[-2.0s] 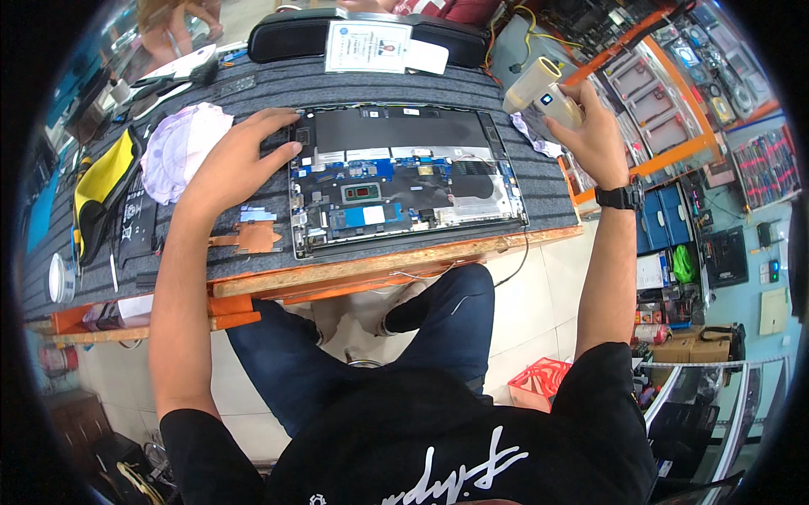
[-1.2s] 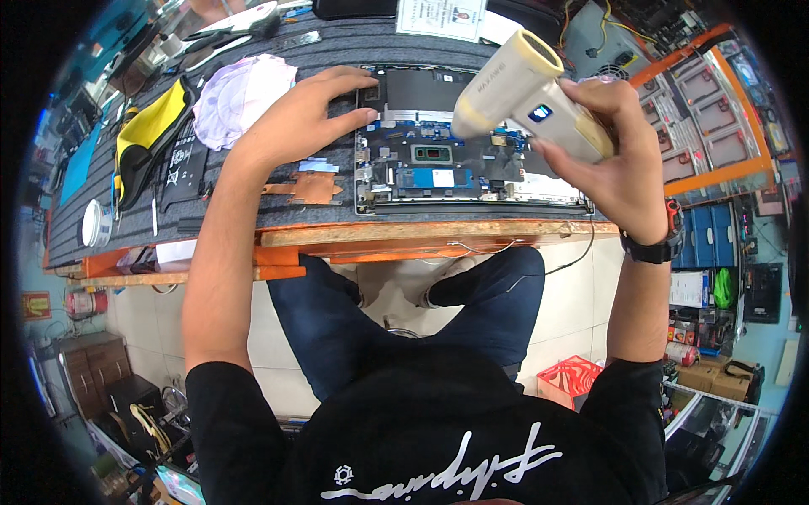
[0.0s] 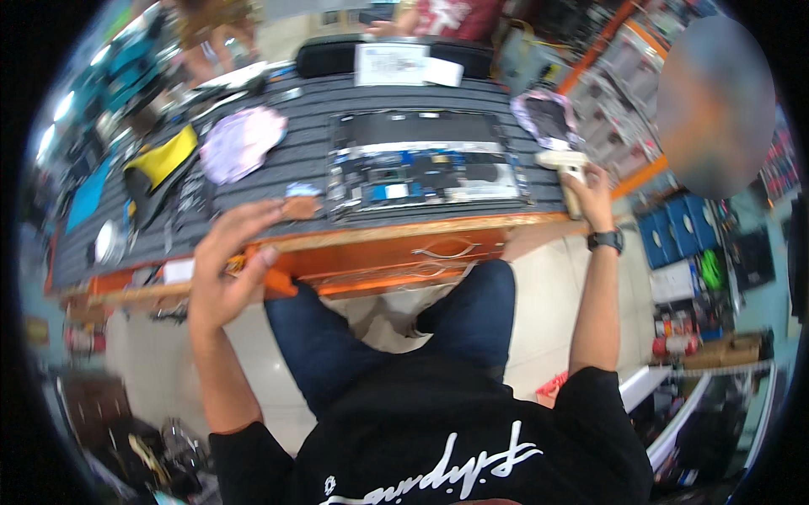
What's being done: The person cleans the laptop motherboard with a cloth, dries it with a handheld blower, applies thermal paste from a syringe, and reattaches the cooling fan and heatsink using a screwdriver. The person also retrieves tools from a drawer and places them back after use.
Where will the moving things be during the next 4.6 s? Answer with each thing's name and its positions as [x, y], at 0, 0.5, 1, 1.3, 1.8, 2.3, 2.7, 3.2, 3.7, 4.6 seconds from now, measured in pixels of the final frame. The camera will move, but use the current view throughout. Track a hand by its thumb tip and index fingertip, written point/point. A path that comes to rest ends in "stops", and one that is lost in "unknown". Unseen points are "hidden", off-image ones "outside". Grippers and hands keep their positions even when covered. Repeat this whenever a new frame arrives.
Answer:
orange wooden drawer: hidden [63, 304] [63, 304] [58, 303] [69, 313] [69, 333] [77, 332] stops
left hand: [270, 252]/[273, 217] [145, 332]/[151, 322] [91, 322]/[94, 317] [83, 296]/[81, 282] [99, 284]/[86, 275] [104, 348]/[88, 338] [82, 330]/[83, 333] [60, 297]/[66, 301] [70, 295]/[73, 304] [101, 337]/[100, 327]
right hand: [560, 175]/[580, 165] [593, 144]/[601, 132] [499, 148]/[503, 114] [363, 220]/[368, 171] [168, 275]/[165, 258] [189, 282]/[192, 271] [195, 281]/[195, 271] [193, 282]/[193, 272] [194, 280]/[195, 271] [181, 292]/[186, 279]

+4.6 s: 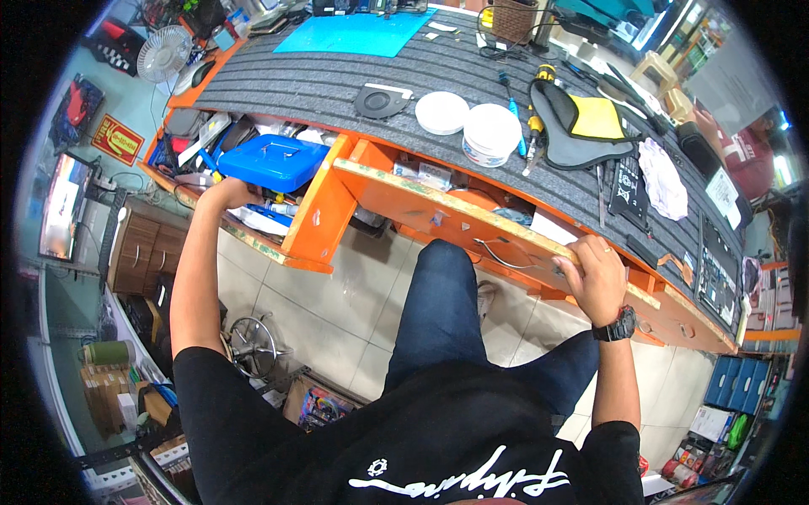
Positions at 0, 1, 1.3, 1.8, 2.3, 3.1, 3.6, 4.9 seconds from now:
blue metal toolbox with hinged lid: [272, 162] [272, 164] [268, 170] [302, 171] stops
thermal paste syringe: hidden hidden hidden [189, 157] [498, 315] [696, 336] [704, 376] [741, 264]
small blue syringe cap: hidden hidden hidden hidden [459, 311] [669, 335] [672, 365] hidden
left hand: [264, 205]/[265, 191] [279, 197]/[279, 183] [278, 209]/[274, 196] [228, 182]/[222, 173] [419, 297]/[425, 273] [667, 338]/[670, 331] [675, 362]/[660, 374] [677, 364]/[661, 358]
right hand: [557, 262]/[572, 254] [560, 259]/[576, 254] [556, 260]/[572, 254] [539, 255]/[561, 249] [537, 383]/[578, 330] [698, 340]/[695, 325] [699, 384]/[710, 369] [750, 265]/[762, 247]

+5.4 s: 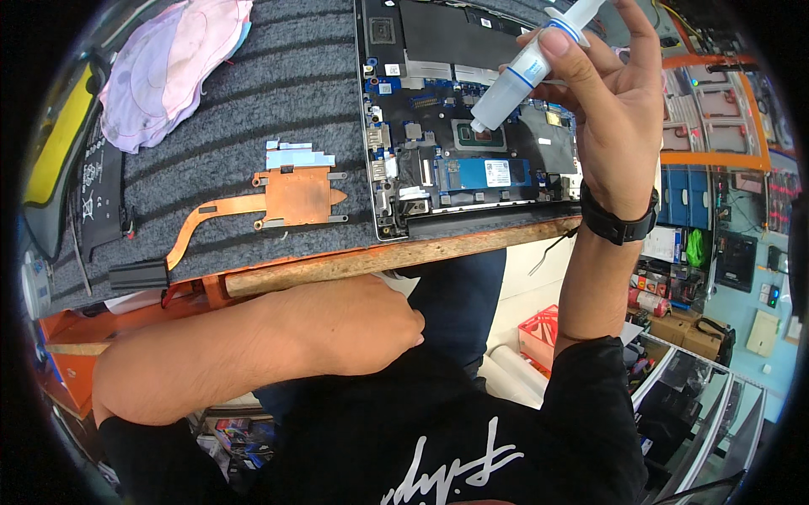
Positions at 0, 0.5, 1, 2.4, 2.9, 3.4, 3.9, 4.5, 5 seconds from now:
thermal paste syringe: [533, 63] [519, 67] [519, 70] [522, 72] [521, 67] [528, 70] [543, 68] [552, 76] [550, 76]
right hand: [558, 29]/outside [551, 29]/outside [544, 32]/outside [547, 33]/outside [546, 32]/outside [529, 35]/outside [546, 30]/outside [557, 46]/[658, 3] [556, 49]/[653, 6]

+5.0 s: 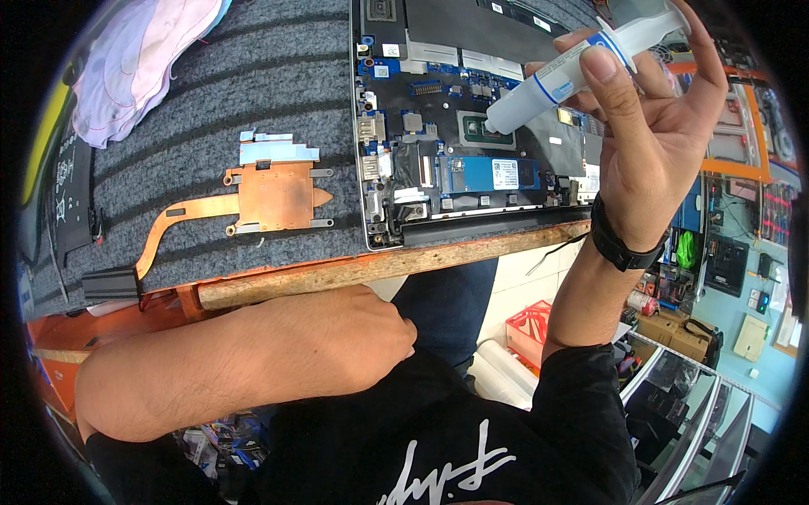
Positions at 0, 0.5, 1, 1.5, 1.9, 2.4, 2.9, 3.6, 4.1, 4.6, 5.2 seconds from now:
thermal paste syringe: [571, 71] [571, 72] [575, 73] [576, 75] [578, 77] [580, 78] [586, 82] [630, 82] [650, 303] outside [118, 456]
small blue syringe cap: hidden hidden hidden hidden hidden hidden hidden [450, 365] [445, 415] [290, 461] [164, 442]
left hand: [410, 358]/[377, 344] [409, 359]/[377, 347] [406, 358]/[377, 346] [407, 360]/[375, 346] [407, 359]/[377, 348] [406, 360]/[376, 346] [406, 358]/[375, 346] [445, 376]/[425, 354] [433, 434]/[437, 415] [300, 480]/[286, 454] [181, 452]/[160, 436]
right hand: [584, 41]/[687, 13] [593, 38]/[687, 15] [596, 48]/[686, 14] [598, 46]/[692, 20] [604, 50]/[692, 23] [608, 50]/[683, 16] [600, 77]/[688, 38] [686, 88]/[676, 49] [727, 349]/[771, 203] unknown

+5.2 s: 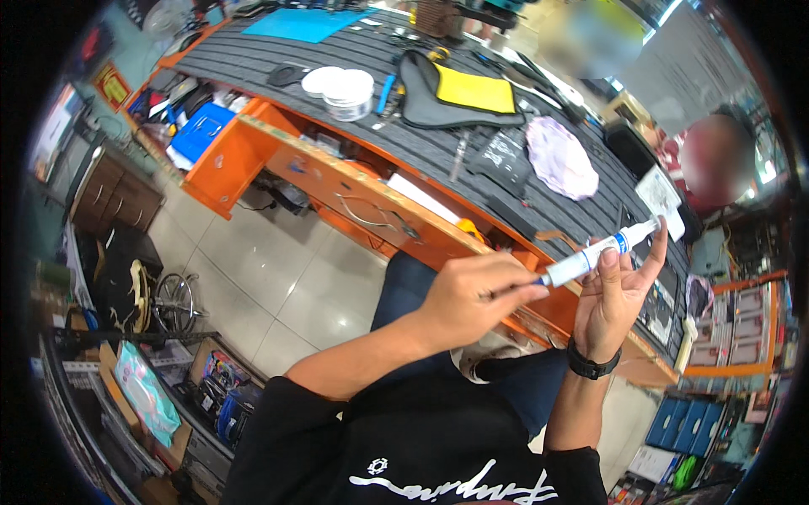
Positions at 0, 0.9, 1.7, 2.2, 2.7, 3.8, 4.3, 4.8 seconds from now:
blue metal toolbox with hinged lid: [202, 131] [198, 137] [198, 108] [203, 118] [215, 131] stops
thermal paste syringe: [599, 252] [388, 204] [190, 153] hidden hidden hidden hidden hidden
copper and black laptop heatsink: [552, 235] [552, 235] [552, 235] [552, 235] [552, 235] [563, 243] [561, 245] [568, 242]
left hand: [534, 293]/[534, 278] [204, 110]/[197, 113] [181, 95]/[186, 88] [212, 91]/[203, 85] [178, 105]/[171, 99] [557, 234]/[558, 224] [550, 231]/[559, 226] [554, 235]/[566, 230]
right hand: [608, 254]/[657, 221] [384, 218]/[421, 137] [205, 157]/[192, 145] [211, 203]/[204, 191] [517, 359]/[513, 337] [595, 423]/[589, 407] [655, 426]/[642, 405] [672, 403]/[654, 388]

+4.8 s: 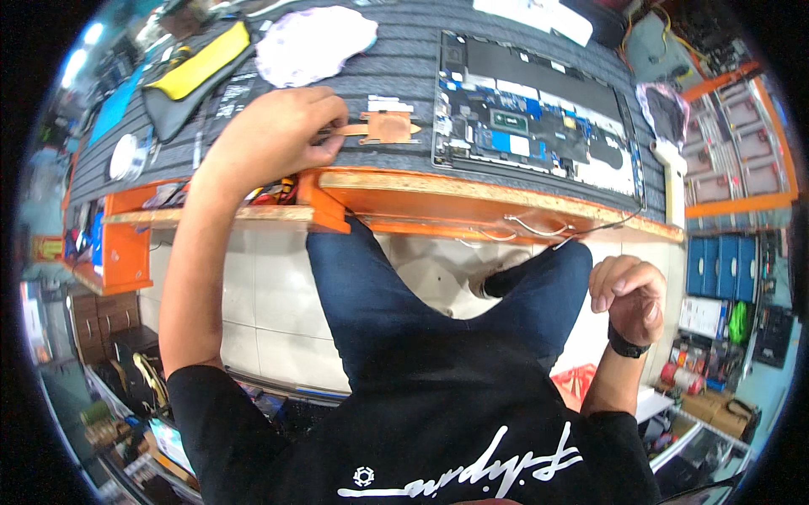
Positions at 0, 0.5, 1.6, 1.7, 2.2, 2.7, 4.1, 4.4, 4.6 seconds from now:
copper and black laptop heatsink: [363, 129] [620, 163] [728, 153] [703, 105] [564, 133] [541, 127] [524, 113] [522, 96] [523, 115]
left hand: [326, 137]/[332, 122] [492, 141]/[519, 114] [559, 243]/[551, 204] [574, 267]/[571, 214] [526, 206]/[530, 174] [450, 51]/[459, 42] [449, 96]/[461, 79] [447, 100]/[461, 83] [450, 104]/[465, 88]
right hand: [657, 315]/[615, 289] [567, 230]/[547, 197] [715, 165]/[714, 144] [704, 157]/[706, 138] [593, 157]/[596, 142] [594, 161]/[597, 143] [585, 167]/[585, 148] unknown

